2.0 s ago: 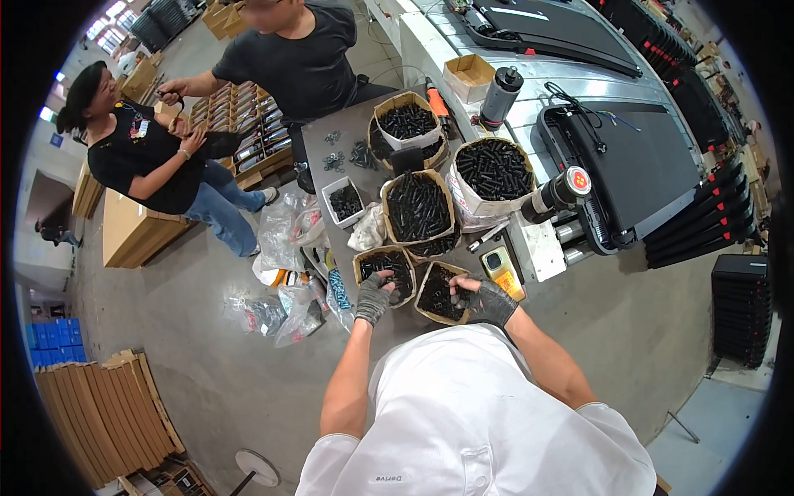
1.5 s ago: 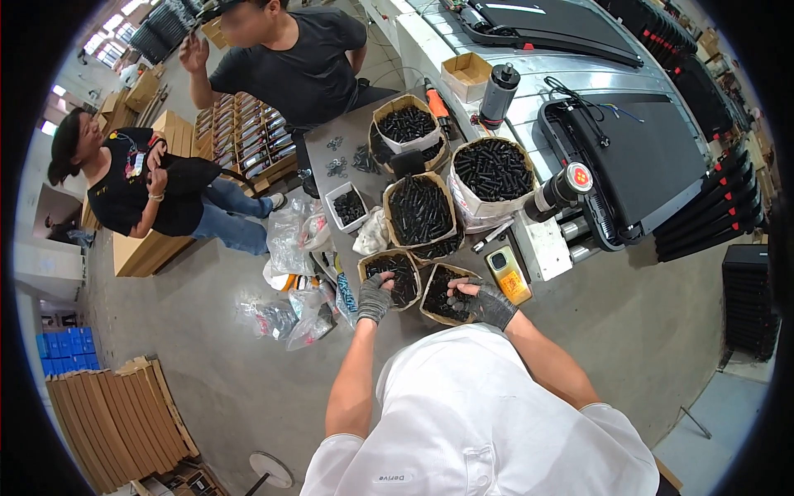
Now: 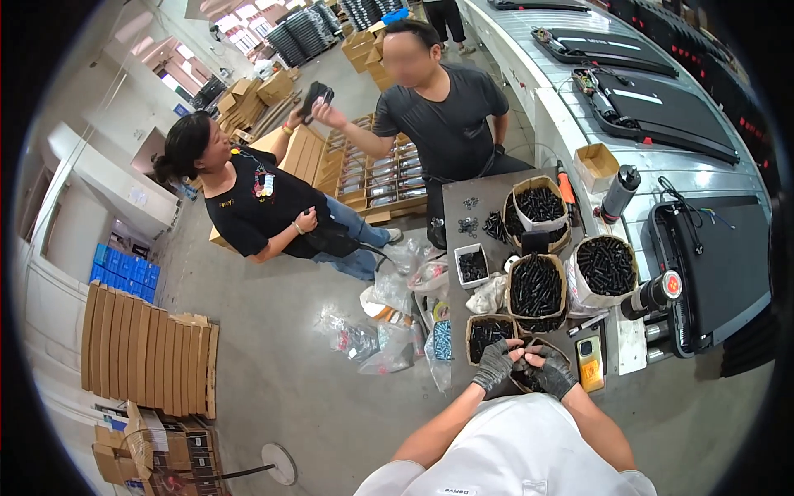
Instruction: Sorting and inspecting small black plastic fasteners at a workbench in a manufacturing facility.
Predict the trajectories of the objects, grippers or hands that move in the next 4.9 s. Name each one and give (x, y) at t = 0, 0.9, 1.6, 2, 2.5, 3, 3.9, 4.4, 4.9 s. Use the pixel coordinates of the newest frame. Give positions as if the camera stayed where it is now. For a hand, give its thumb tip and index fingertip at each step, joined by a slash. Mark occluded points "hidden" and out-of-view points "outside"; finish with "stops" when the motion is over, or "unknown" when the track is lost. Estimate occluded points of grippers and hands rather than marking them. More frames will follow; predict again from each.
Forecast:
right hand: (530, 355)/(525, 352) (559, 354)/(542, 352) (553, 366)/(539, 351) (558, 363)/(544, 349) (545, 362)/(538, 349) (539, 360)/(536, 353) stops

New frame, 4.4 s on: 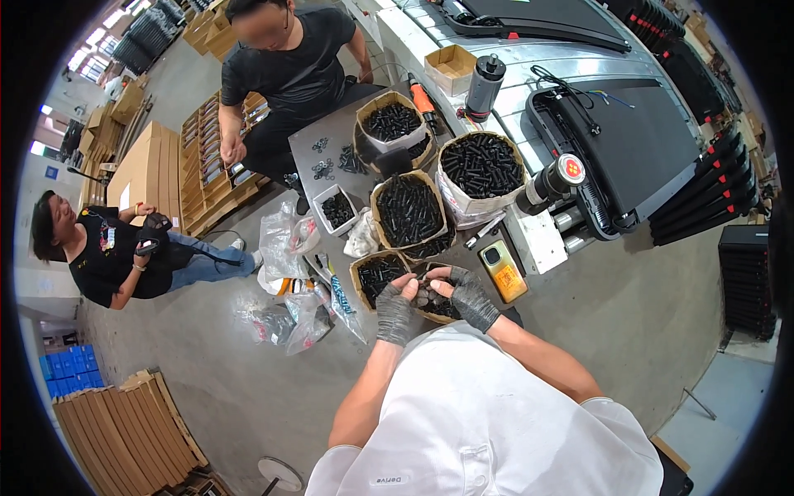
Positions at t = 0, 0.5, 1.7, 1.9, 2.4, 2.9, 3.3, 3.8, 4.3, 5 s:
handful of black bolts: (418, 281) (418, 280) (417, 292) (420, 293) (429, 291) stops
left hand: (414, 281)/(414, 274) (414, 279)/(416, 273) (409, 293)/(413, 287) (414, 295)/(417, 288) (423, 293)/(425, 288) (424, 294)/(425, 288) (425, 294)/(427, 287) (433, 295)/(432, 290) (430, 295)/(430, 290) (427, 290)/(434, 289)
right hand: (434, 284)/(430, 277) (436, 283)/(430, 276) (452, 294)/(435, 280) (454, 286)/(435, 278) (449, 280)/(439, 275) (445, 281)/(436, 279) (448, 283)/(440, 285) (446, 287)/(438, 284) (447, 293)/(438, 285) (446, 290)/(445, 287)

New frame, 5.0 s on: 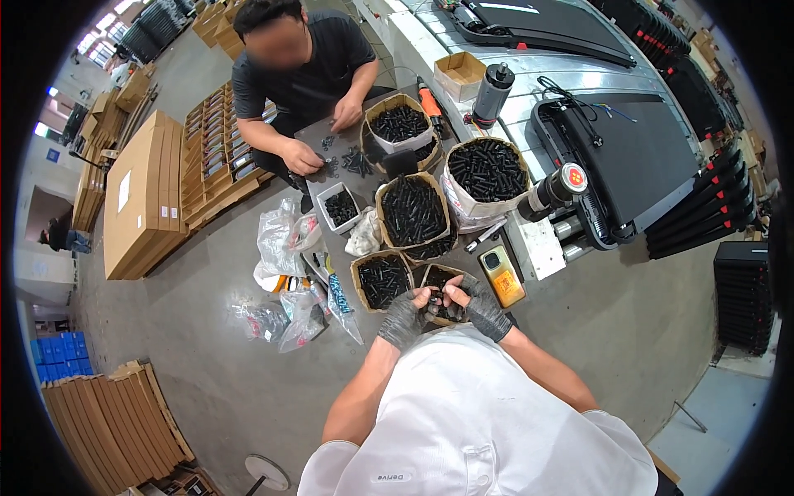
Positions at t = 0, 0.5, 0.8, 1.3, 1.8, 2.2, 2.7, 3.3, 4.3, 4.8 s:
handful of black bolts: (431, 294) (432, 290) (437, 292) (437, 292) (434, 295) (436, 297) (436, 297) (433, 292) (436, 290) (439, 277)
left hand: (428, 291)/(434, 290) (432, 291)/(435, 280) (438, 299)/(438, 282) (437, 298)/(438, 286) (437, 300)/(436, 291) (438, 302)/(437, 292) (438, 301)/(436, 292) (430, 295)/(429, 288) (439, 295)/(436, 288) (445, 281)/(443, 268)
right hand: (447, 290)/(446, 288) (448, 298)/(447, 289) (450, 299)/(450, 289) (451, 298)/(452, 287) (444, 294)/(441, 292) (445, 297)/(443, 294) (447, 294)/(445, 293) (449, 294)/(446, 290) (448, 284)/(443, 284) (454, 274)/(439, 271)

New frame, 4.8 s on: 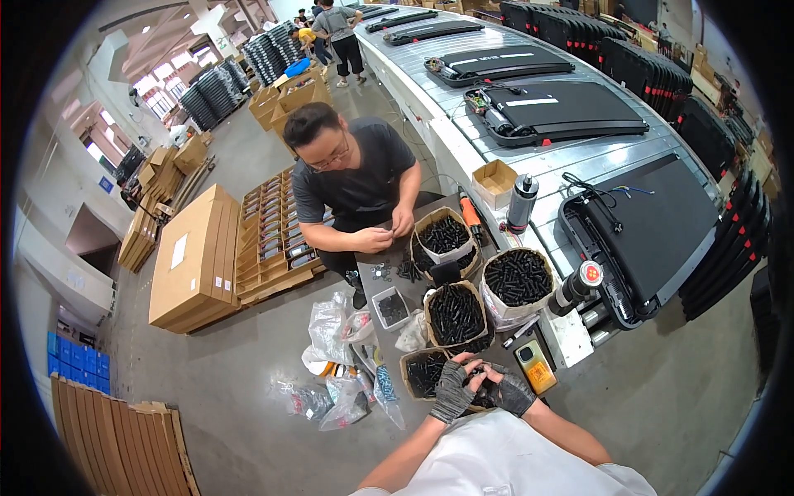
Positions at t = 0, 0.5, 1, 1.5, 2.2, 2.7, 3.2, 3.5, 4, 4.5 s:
handful of black bolts: (475, 370) (474, 373) (438, 298) hidden hidden hidden hidden hidden hidden hidden
handful of black bolts: hidden hidden hidden hidden hidden hidden (433, 362) (429, 364) (465, 381) (471, 384)
left hand: (481, 373)/(479, 362) (475, 376)/(477, 370) (441, 295)/(443, 291) (446, 292)/(450, 288) (416, 379)/(414, 369) (433, 370)/(436, 359) (440, 371)/(438, 370) (437, 369)/(437, 362) (468, 390)/(468, 380) (474, 387)/(472, 380)
right hand: (489, 367)/(476, 364) (486, 370)/(471, 372) (488, 375)/(478, 377) (490, 373)/(481, 376) (498, 376)/(489, 376) (501, 376)/(489, 376) (503, 377)/(494, 377) (503, 375)/(494, 375) (476, 379)/(472, 380) (481, 382)/(479, 383)

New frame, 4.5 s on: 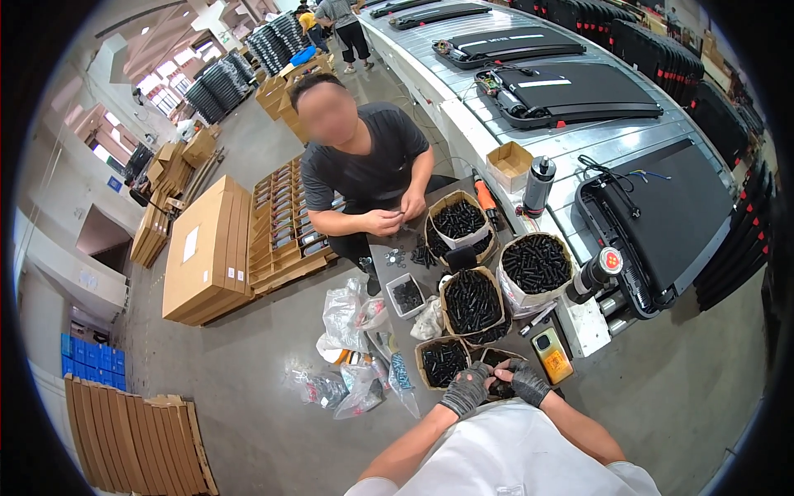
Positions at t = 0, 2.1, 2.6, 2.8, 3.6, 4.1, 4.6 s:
right hand: (498, 372)/(495, 373) (516, 362)/(499, 362) (508, 368)/(497, 367) (509, 369)/(498, 367) (510, 366)/(502, 364) (508, 365)/(505, 361) (529, 356)/(513, 356)

